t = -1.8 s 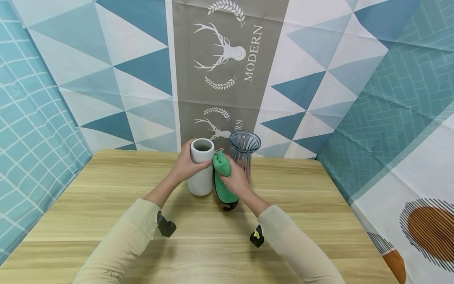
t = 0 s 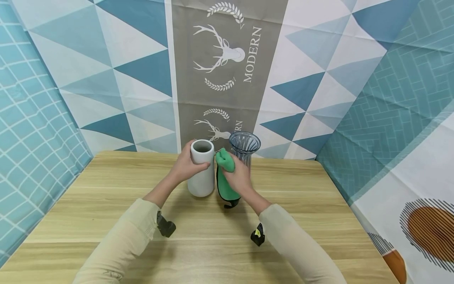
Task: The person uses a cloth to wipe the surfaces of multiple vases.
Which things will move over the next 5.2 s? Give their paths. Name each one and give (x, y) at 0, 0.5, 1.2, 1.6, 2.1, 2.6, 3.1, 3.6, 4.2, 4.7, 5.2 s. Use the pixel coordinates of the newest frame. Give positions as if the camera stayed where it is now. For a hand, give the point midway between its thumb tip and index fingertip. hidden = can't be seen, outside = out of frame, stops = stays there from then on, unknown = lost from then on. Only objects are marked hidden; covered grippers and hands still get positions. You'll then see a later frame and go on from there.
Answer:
green cloth with black edge: (226, 178) (224, 179) (228, 195) (229, 191) (226, 178) (224, 176) (225, 183) (228, 194) (229, 192) (227, 181) (224, 175)
right hand: (219, 159) (216, 160) (217, 180) (219, 175) (220, 158) (218, 157) (216, 167) (216, 178) (219, 175) (221, 164) (219, 155)

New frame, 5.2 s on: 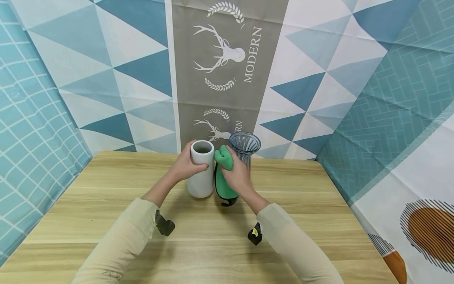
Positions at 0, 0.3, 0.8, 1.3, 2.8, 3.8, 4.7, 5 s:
green cloth with black edge: (224, 176) (223, 179) (224, 186) (226, 196) (222, 177) (224, 193) (224, 183) (222, 179)
right hand: (219, 156) (216, 159) (215, 168) (216, 178) (216, 159) (215, 176) (219, 164) (218, 160)

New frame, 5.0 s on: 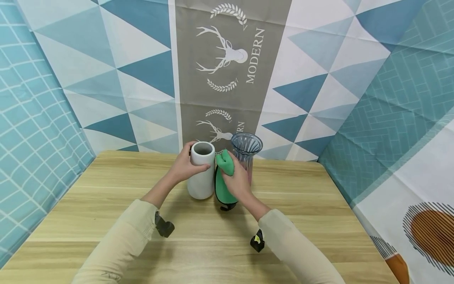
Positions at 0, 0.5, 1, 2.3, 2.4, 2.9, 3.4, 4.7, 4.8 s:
green cloth with black edge: (224, 180) (224, 182) (226, 192) (229, 187) (228, 184) (225, 178) stops
right hand: (220, 161) (216, 164) (216, 174) (221, 168) (222, 165) (219, 159) (215, 166) (219, 161) (218, 161)

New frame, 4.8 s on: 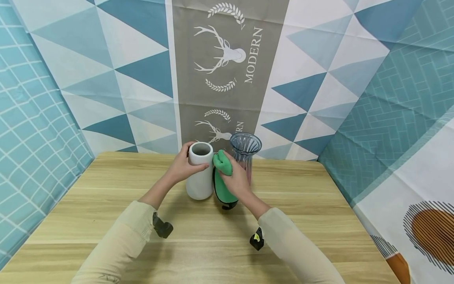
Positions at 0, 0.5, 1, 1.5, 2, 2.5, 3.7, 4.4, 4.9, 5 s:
green cloth with black edge: (223, 180) (224, 184) (227, 196) (229, 191) (227, 184) (224, 179) (226, 195) (226, 189) (222, 183) (222, 182)
right hand: (216, 161) (214, 167) (215, 179) (219, 173) (220, 165) (219, 161) (215, 178) (219, 171) (218, 164) (217, 163)

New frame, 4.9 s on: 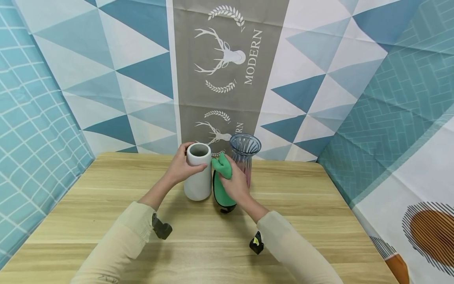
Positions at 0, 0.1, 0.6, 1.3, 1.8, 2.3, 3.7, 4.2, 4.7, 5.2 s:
green cloth with black edge: (222, 183) (221, 182) (222, 185) (227, 192) (224, 180) (221, 177) (227, 188) (226, 182) (223, 179) (222, 185)
right hand: (218, 164) (217, 164) (212, 169) (218, 174) (217, 162) (213, 160) (219, 169) (221, 162) (218, 160) (212, 169)

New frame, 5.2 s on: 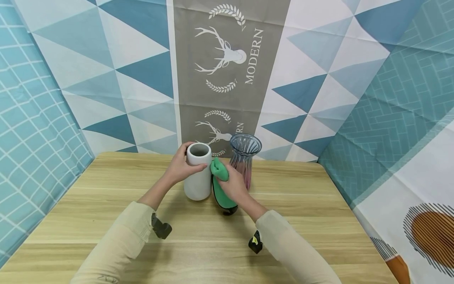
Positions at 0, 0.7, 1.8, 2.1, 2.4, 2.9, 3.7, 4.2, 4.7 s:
green cloth with black edge: (222, 185) (225, 199) (226, 189) (224, 183) (221, 177) (220, 177) (224, 197) (226, 193) (224, 181)
right hand: (212, 169) (212, 184) (218, 171) (218, 163) (216, 159) (212, 159) (212, 179) (215, 175) (219, 161)

